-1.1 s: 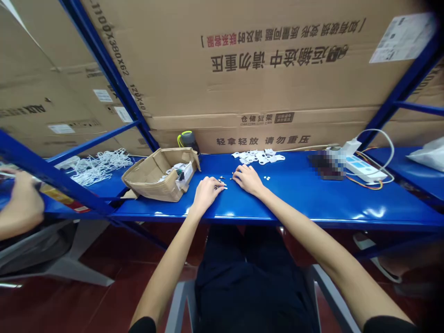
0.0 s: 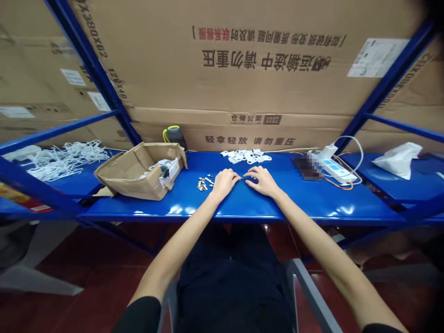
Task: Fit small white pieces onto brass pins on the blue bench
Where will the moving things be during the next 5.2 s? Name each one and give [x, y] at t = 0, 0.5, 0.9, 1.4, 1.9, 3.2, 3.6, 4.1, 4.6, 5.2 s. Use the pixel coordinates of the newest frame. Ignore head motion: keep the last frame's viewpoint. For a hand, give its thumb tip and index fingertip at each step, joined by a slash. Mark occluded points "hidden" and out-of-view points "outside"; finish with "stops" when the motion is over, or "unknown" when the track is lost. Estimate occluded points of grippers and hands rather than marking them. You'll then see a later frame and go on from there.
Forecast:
small brass pin: [241, 179] [243, 182] [240, 182] [225, 173] [223, 173] [223, 172] hidden hidden hidden hidden
small brass pin: hidden hidden hidden hidden hidden [236, 184] [236, 184] [229, 183] [222, 176] hidden
left hand: [241, 177]/[239, 178] [242, 182]/[242, 182] [236, 181]/[236, 184] [222, 172]/[223, 173] [217, 174]/[218, 173] [234, 185]/[235, 185] [236, 184]/[235, 185] [228, 181]/[227, 183] [217, 172]/[218, 173] [227, 183]/[226, 185]
right hand: [247, 180]/[244, 178] [243, 181]/[243, 183] [245, 182]/[245, 183] [255, 177]/[251, 175] [256, 173]/[253, 174] [239, 183]/[236, 185] [238, 185]/[237, 185] [247, 181]/[246, 182] [256, 174]/[253, 173] [245, 180]/[242, 179]

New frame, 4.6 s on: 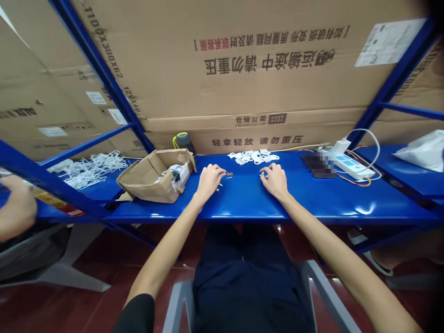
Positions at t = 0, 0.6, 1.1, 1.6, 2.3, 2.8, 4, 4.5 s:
small brass pin: hidden [236, 186] [247, 185] [236, 184] [229, 178] [229, 178] hidden hidden
small brass pin: hidden hidden hidden hidden hidden [234, 188] [229, 181] [229, 179]
left hand: [224, 174]/[225, 174] [234, 184]/[234, 185] [245, 184]/[245, 185] [233, 183]/[233, 185] [217, 179]/[219, 180] [232, 188]/[231, 190] [227, 182]/[228, 182] [212, 184]/[214, 183]
right hand: [263, 174]/[260, 173] [252, 180]/[249, 179] [248, 185]/[247, 186] [254, 180]/[253, 181] [260, 174]/[258, 174] [250, 182]/[247, 181] [255, 181]/[255, 182] [261, 175]/[256, 175]

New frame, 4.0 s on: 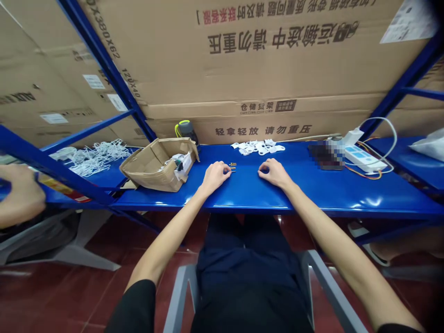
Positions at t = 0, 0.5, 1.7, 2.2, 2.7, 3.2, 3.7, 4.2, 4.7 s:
small brass pin: hidden [218, 171] [251, 173] [251, 177] [233, 170] [233, 170] hidden hidden hidden
small brass pin: hidden hidden hidden hidden hidden [214, 183] [248, 179] stops
left hand: [230, 172]/[231, 173] [215, 174]/[217, 173] [250, 174]/[250, 174] [250, 177]/[250, 177] [231, 170]/[231, 170] [213, 180]/[214, 180] [247, 179]/[248, 177] stops
right hand: [259, 172]/[259, 173] [265, 166]/[260, 166] [254, 173]/[253, 175] [252, 177]/[252, 177] [262, 169]/[260, 170] [265, 167]/[261, 166] [258, 173]/[254, 172] [255, 177]/[254, 177] [253, 178]/[252, 179]

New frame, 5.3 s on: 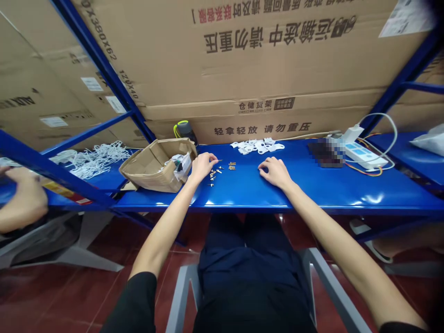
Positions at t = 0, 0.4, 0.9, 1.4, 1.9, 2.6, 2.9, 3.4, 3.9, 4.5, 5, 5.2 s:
small brass pin: hidden [219, 172] [224, 172] [247, 178] [227, 174] [221, 166] [221, 166] [221, 166] [221, 166] hidden hidden hidden
small brass pin: hidden hidden hidden hidden hidden [219, 180] [222, 182] [219, 181] [234, 180] [244, 176] [220, 168] [221, 166]
left hand: [217, 161]/[217, 162] [217, 163]/[217, 164] [222, 173]/[221, 173] [247, 178]/[247, 179] [224, 174]/[223, 176] [220, 170]/[216, 173] [222, 181]/[220, 182] [220, 182]/[219, 183] [231, 181]/[230, 183] [241, 177]/[241, 179] [218, 169]/[218, 168] [213, 167]/[215, 165]
right hand: [261, 170]/[258, 170] [264, 169]/[258, 169] [263, 168]/[258, 168] [248, 179]/[248, 180] [257, 170]/[255, 172] [263, 166]/[259, 166] [263, 167]/[258, 167] [263, 167]/[258, 167] [256, 171]/[253, 171] [253, 173]/[252, 175] [262, 167]/[259, 168] [262, 168]/[259, 167]

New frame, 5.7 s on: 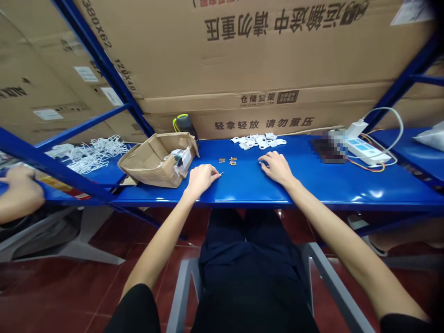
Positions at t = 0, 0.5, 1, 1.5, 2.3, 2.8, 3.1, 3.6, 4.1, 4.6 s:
small brass pin: [221, 174] [250, 173] [223, 161] [223, 163] hidden hidden hidden hidden hidden hidden
small brass pin: hidden [212, 180] [212, 180] [213, 181] [256, 173] [253, 171] [250, 172] [234, 171] [223, 164] hidden
left hand: [220, 175]/[218, 176] [248, 173]/[247, 174] [221, 164]/[221, 164] [213, 180]/[212, 180] [249, 174]/[254, 170] [253, 173]/[251, 173] [249, 172]/[249, 174] [232, 171]/[231, 173] [215, 163]/[216, 163] [219, 173]/[219, 174]
right hand: [262, 163]/[258, 162] [252, 173]/[252, 175] [260, 164]/[259, 166] [265, 160]/[261, 159] [264, 163]/[262, 168] [256, 171]/[253, 171] [252, 173]/[251, 173] [255, 169]/[255, 170] [265, 162]/[261, 160] [261, 165]/[257, 164]

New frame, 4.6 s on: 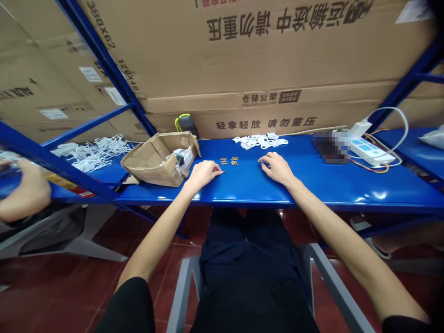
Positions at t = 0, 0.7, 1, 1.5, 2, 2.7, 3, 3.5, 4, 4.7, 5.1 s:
small brass pin: [224, 172] [240, 173] [224, 167] hidden hidden hidden hidden hidden hidden hidden hidden
small brass pin: hidden hidden hidden hidden [226, 171] [244, 171] [252, 173] [251, 174] [226, 169] [223, 166] hidden
small brass pin: hidden hidden hidden [214, 166] [214, 166] [214, 166] [214, 166] [214, 166] [214, 166] [213, 165] [226, 172]
left hand: [221, 172]/[221, 173] [237, 172]/[236, 174] [221, 167]/[221, 169] [211, 165]/[213, 166] [222, 172]/[222, 171] [243, 172]/[244, 173] [251, 173]/[252, 174] [250, 173]/[251, 175] [223, 169]/[224, 170] [209, 167]/[212, 164] [225, 172]/[225, 172]
right hand: [263, 165]/[259, 164] [254, 172]/[254, 173] [261, 165]/[260, 165] [266, 162]/[261, 159] [265, 163]/[261, 161] [261, 166]/[257, 165] [253, 174]/[252, 174] [253, 175]/[253, 175] [258, 168]/[258, 169] [264, 163]/[259, 161] [261, 167]/[256, 165]

